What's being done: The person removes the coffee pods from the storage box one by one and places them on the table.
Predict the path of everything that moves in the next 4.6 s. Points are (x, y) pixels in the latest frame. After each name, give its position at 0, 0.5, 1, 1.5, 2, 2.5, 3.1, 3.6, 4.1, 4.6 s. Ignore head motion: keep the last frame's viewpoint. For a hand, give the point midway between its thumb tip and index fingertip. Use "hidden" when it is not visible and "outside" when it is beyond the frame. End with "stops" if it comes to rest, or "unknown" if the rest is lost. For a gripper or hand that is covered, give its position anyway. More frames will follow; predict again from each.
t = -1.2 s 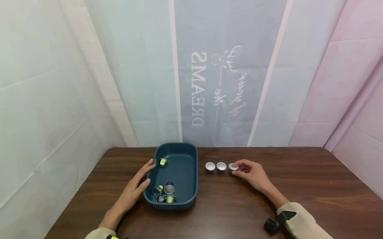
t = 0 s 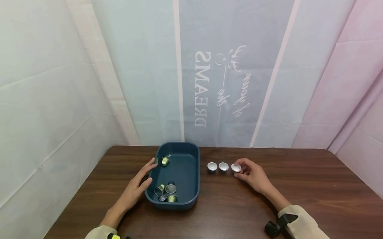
right hand: (239, 171) (244, 170) (247, 163) (233, 159) (212, 156) (198, 152) (182, 150) (174, 150) (169, 152) (168, 160)

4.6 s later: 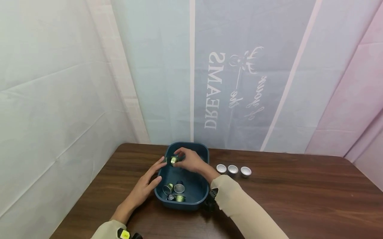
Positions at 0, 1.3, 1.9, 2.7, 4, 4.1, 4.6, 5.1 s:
green coffee pod with silver lid: (174, 160) (173, 166) (173, 166) (171, 168) (196, 156) (201, 156) (223, 159) (242, 160)
right hand: (175, 160) (173, 168) (173, 171) (172, 171) (198, 160) (203, 160) (226, 164) (245, 165)

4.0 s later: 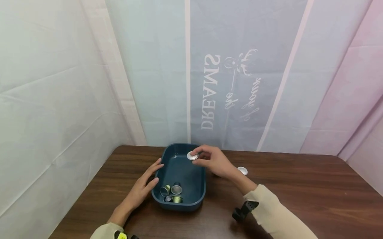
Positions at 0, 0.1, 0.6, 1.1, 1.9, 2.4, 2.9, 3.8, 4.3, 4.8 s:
green coffee pod with silver lid: (193, 157) (197, 156) (219, 159) (238, 160) (255, 165) (255, 170) (255, 172) stops
right hand: (195, 160) (200, 160) (222, 164) (241, 164) (258, 168) (258, 173) stops

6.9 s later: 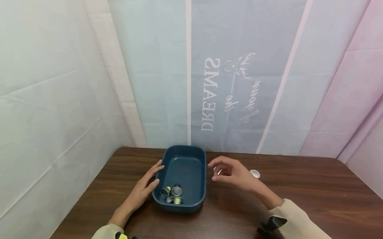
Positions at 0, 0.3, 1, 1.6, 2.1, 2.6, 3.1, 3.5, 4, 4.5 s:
dark coffee pod with silver lid: (177, 191) (177, 191) (177, 191) (177, 191) (177, 191) (177, 191) (177, 192) (176, 192) (174, 189) (177, 179)
right hand: (215, 174) (204, 175) (183, 185) (179, 188) (178, 190) (178, 193) (177, 194) (177, 195) (175, 190) (177, 180)

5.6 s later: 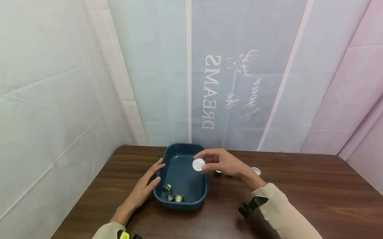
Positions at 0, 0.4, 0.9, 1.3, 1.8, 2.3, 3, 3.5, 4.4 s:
dark coffee pod with silver lid: (199, 165) (210, 165) (219, 172) (219, 180) (219, 185) (219, 185) (219, 185) stops
right hand: (202, 164) (214, 165) (223, 174) (223, 181) (223, 185) (222, 186) (222, 186) (223, 185) (225, 183)

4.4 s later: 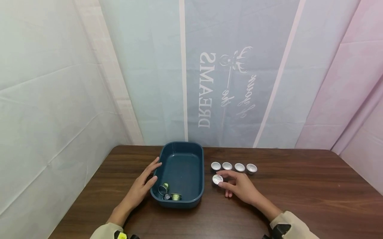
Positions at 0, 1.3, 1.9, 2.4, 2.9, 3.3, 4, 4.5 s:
right hand: (221, 181) (225, 176) (213, 170) (194, 171) (178, 180) (168, 186) (165, 192) (165, 193)

